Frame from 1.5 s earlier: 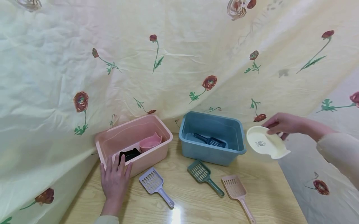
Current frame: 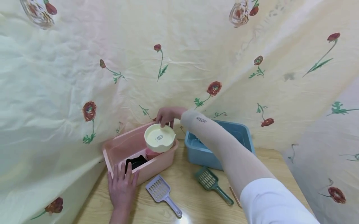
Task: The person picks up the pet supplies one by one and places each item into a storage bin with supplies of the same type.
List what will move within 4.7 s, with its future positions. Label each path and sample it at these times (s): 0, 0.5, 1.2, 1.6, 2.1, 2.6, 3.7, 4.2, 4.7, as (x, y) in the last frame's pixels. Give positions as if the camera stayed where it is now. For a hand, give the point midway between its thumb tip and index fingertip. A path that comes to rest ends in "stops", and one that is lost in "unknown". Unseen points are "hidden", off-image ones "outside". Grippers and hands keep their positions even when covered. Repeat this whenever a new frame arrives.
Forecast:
cream cat-ear pet bowl: (159, 138) (156, 142) (157, 145) (156, 148) (150, 148) stops
right hand: (165, 127) (163, 132) (163, 134) (163, 136) (165, 134) (178, 131) (243, 147) (251, 155) (249, 156)

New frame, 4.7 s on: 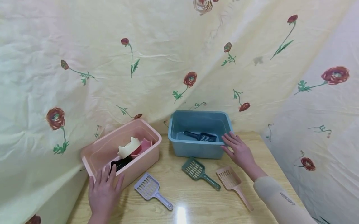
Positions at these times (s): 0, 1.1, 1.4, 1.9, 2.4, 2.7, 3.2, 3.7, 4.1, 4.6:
lavender litter scoop: (152, 191) (152, 191) (152, 191) (152, 191) (152, 191) (152, 191) (151, 189) (161, 191) (169, 179) (177, 155)
left hand: (125, 171) (158, 191) (162, 196) (168, 199) (174, 203) (175, 205) (176, 205) (182, 189) (186, 167) (189, 135)

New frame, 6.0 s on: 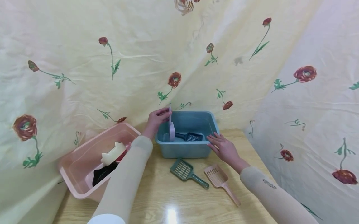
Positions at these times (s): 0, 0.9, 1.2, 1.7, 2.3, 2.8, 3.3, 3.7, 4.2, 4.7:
lavender litter scoop: (171, 125) (174, 139) stops
left hand: (176, 110) (175, 112) (173, 113) (180, 137) (182, 159) (181, 163) (176, 148) (172, 144) (175, 143) (177, 141)

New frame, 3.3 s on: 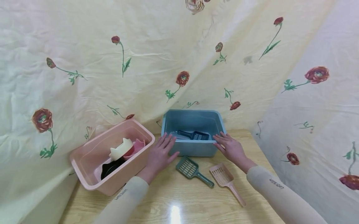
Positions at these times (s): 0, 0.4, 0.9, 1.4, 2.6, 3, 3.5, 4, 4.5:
left hand: (183, 146) (179, 142) (182, 142) (183, 139) stops
right hand: (220, 141) (220, 141) (220, 141) (220, 142) (209, 173) (208, 175) (207, 176) (206, 178) (205, 179)

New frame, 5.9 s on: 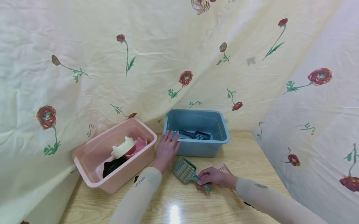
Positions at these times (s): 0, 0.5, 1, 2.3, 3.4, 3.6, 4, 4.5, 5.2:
dark green litter scoop: (190, 174) (203, 159) (206, 126) (190, 107) (187, 134) stops
right hand: (204, 181) (216, 170) (217, 140) (199, 117) (211, 126) (219, 132) (234, 148) (241, 164) (242, 178)

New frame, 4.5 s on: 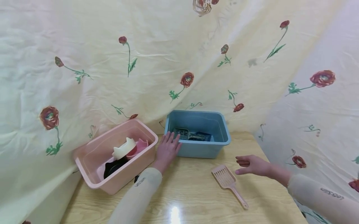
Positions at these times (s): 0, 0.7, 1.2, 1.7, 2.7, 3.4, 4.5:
pink litter scoop: (228, 183) (228, 183) (228, 183) (225, 183) (219, 184) (218, 184) (216, 185)
right hand: (242, 166) (244, 180) (244, 189) unknown

